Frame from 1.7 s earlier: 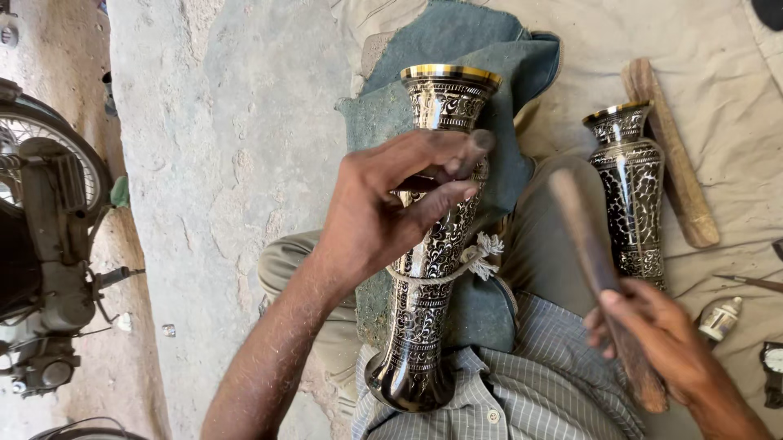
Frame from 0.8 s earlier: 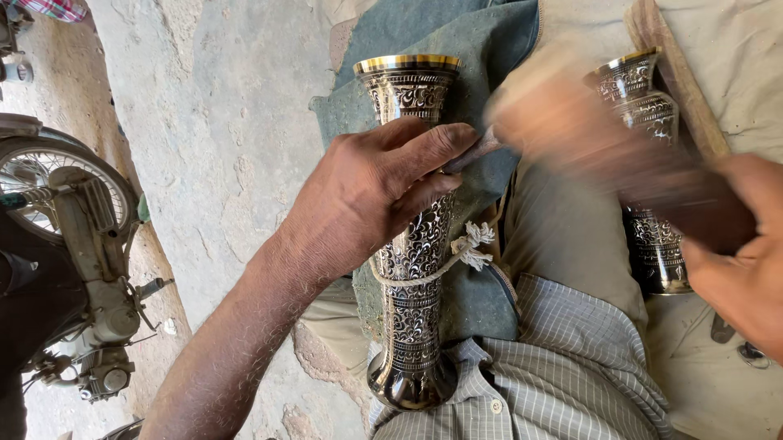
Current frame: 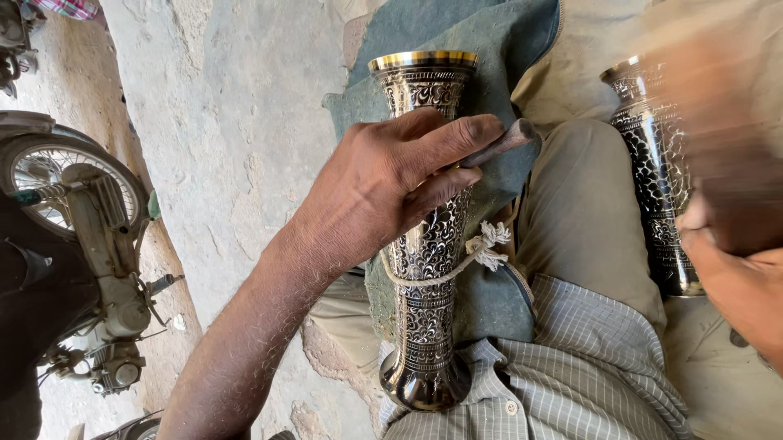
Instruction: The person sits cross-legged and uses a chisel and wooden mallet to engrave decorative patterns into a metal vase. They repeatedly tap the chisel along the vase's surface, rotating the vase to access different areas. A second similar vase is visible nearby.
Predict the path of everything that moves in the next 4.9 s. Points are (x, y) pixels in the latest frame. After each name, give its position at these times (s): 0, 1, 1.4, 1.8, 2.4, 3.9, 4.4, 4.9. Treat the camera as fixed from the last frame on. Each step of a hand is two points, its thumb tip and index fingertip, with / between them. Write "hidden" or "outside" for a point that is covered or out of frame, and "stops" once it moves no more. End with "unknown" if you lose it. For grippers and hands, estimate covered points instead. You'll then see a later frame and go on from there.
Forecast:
small metal chisel: (492, 148) (503, 163) (451, 137) (411, 159) (433, 144) (439, 154) (394, 134) (403, 137)
dark wooden mallet stick: (722, 141) (673, 168) outside (766, 11) outside outside outside outside
left hand: (477, 182)/(498, 122) (496, 195)/(526, 132) (459, 176)/(454, 135) (443, 177)/(417, 167) (454, 182)/(429, 134) (452, 178)/(432, 155) (435, 159)/(431, 163) (428, 177)/(409, 161)
right hand: (692, 237)/(706, 257) (722, 226)/(725, 254) (725, 239)/(745, 243) outside outside outside outside (729, 213)/(776, 154)

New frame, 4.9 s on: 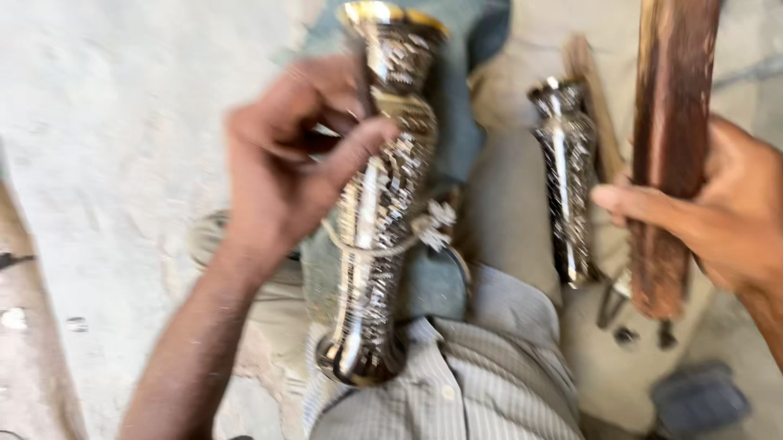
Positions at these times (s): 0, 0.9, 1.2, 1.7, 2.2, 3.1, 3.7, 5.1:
small metal chisel: (363, 83) (339, 104) (349, 112) (346, 102) (346, 97) (354, 127) (416, 99) (465, 144)
dark wooden mallet stick: (670, 141) (530, 21) (525, 36) (495, 25) outside (529, 53) (758, 87) (641, 194)
left hand: (383, 127)/(366, 108) (374, 126)/(341, 105) (376, 125)/(344, 90) (376, 122)/(348, 97) (376, 125)/(349, 76) (373, 135)/(349, 120) (420, 146)/(418, 84) (457, 169)/(471, 130)
right hand: (599, 191)/(628, 151) (670, 71)/(648, 3) (692, 53)/outside (658, 18)/outside (655, 83)/(655, 36) (663, 89)/(665, 37) (653, 130)/(669, 91) (581, 216)/(605, 205)

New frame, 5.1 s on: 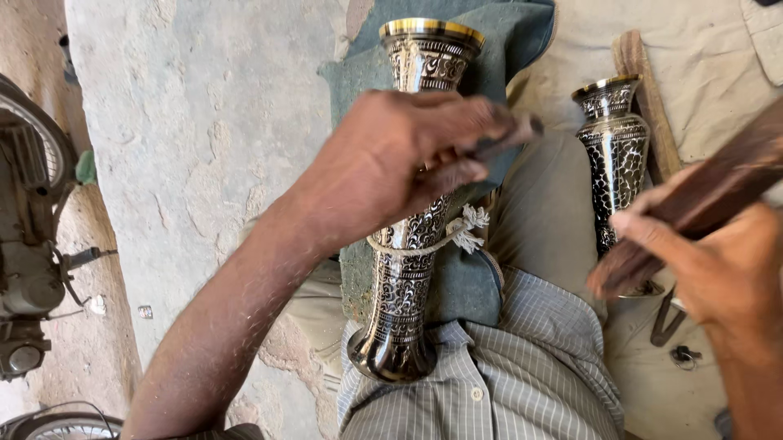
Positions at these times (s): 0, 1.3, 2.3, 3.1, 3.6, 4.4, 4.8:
small metal chisel: (499, 142) (513, 190) (514, 173) (510, 166) (508, 164) (513, 158) (507, 154)
dark wooden mallet stick: (703, 196) (687, 264) (692, 249) (607, 223) (614, 215) (638, 192) (606, 193)
left hand: (491, 167)/(505, 128) (493, 188)/(543, 172) (502, 161)/(555, 148) (491, 179)/(548, 137) (485, 182)/(549, 132) (485, 177)/(540, 129) (484, 174)/(527, 126)
right hand: (632, 220)/(660, 208) (566, 293)/(576, 302) (579, 278)/(587, 286) (580, 276)/(596, 269) (591, 276)/(612, 269) (591, 262)/(606, 242) (599, 250)/(616, 225)

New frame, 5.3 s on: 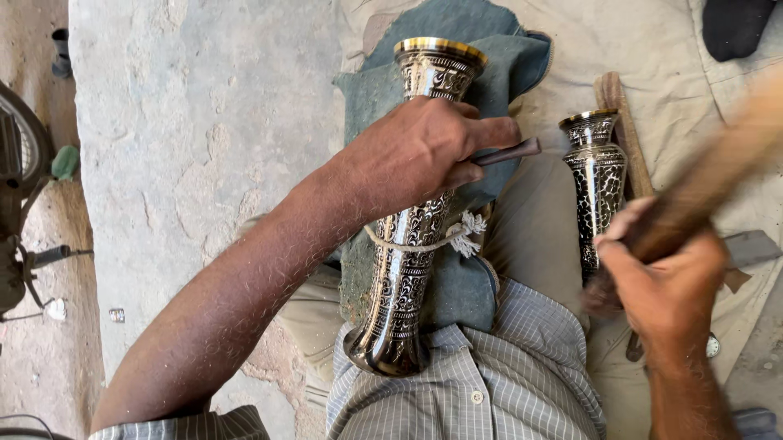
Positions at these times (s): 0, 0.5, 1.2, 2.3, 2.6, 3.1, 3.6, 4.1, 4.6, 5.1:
small metal chisel: (502, 154) (498, 149) (489, 144) (474, 133) (489, 132) (492, 142) (489, 127) (482, 125) (474, 126) (476, 121)
dark wooden mallet stick: (691, 196) (700, 199) (588, 147) (614, 163) (655, 190) (605, 165) (587, 122) (553, 119) (555, 121) (591, 105)
left hand: (484, 177)/(525, 130) (484, 175)/(507, 127) (479, 170)/(497, 128) (471, 161)/(486, 109) (473, 164)/(484, 125) (477, 169)/(495, 125) (477, 157)/(492, 110) (471, 155)/(488, 101) stops
right hand: (594, 243)/(613, 231) (616, 218)/(640, 199) (608, 212)/(620, 181) (617, 230)/(633, 208) (602, 233)/(627, 196) (609, 246)/(627, 223) (584, 214)/(614, 193) (580, 204)/(613, 180) (582, 199)/(618, 178) (578, 201)/(605, 176)

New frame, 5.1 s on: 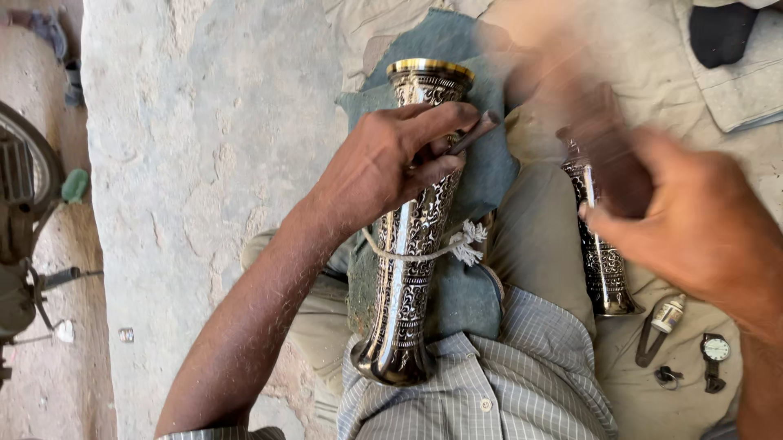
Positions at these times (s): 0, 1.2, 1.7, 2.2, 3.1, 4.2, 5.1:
small metal chisel: (469, 136) (462, 137) (464, 136) (464, 151) (474, 162) (344, 247) (343, 258)
dark wooden mallet stick: (581, 116) (708, 200) (667, 119) (698, 215) (690, 189) (542, 304) (534, 311)
left hand: (463, 166)/(475, 112) (459, 167)/(463, 114) (461, 165)/(464, 120) (461, 179)/(465, 132) (465, 191)/(479, 147) (363, 269)/(351, 255) (359, 262)/(349, 252)
right hand: (574, 210)/(599, 184) (667, 182)/(687, 186) (659, 212)/(651, 173) (659, 201)/(662, 215) (622, 237)/(649, 222) (558, 332)/(572, 306) (493, 307)/(498, 272)

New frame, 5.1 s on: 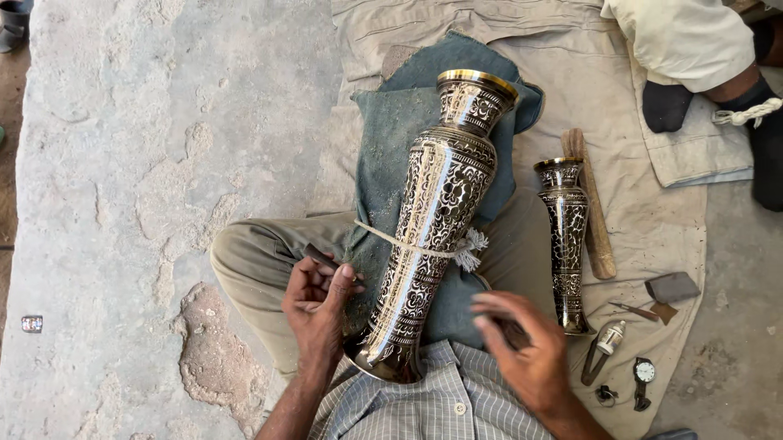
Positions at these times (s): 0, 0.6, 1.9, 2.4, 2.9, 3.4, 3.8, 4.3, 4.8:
small metal chisel: (328, 263) (367, 192) (445, 139) (444, 139) (445, 143) (446, 141) (475, 143) (517, 195) (509, 207)
dark wooden mallet stick: (511, 332) (621, 330) (577, 64) (573, 54) (574, 107) (581, 103) (691, 114) (585, 274) (548, 277)
left hand: (345, 269)/(334, 258) (382, 210)/(373, 189) (461, 163)/(445, 120) (459, 158)/(446, 116) (457, 159)/(446, 123) (458, 161)/(449, 130) (487, 171)/(490, 132) (503, 201)/(542, 184) (496, 201)/(528, 196)
right hand: (473, 326)/(479, 293) (669, 341)/(659, 332) (720, 135)/(679, 74) (701, 147)/(678, 93) (697, 148)/(655, 88) (696, 148)/(668, 93) (664, 178)/(679, 142) (538, 316)/(558, 296) (530, 313)/(546, 313)

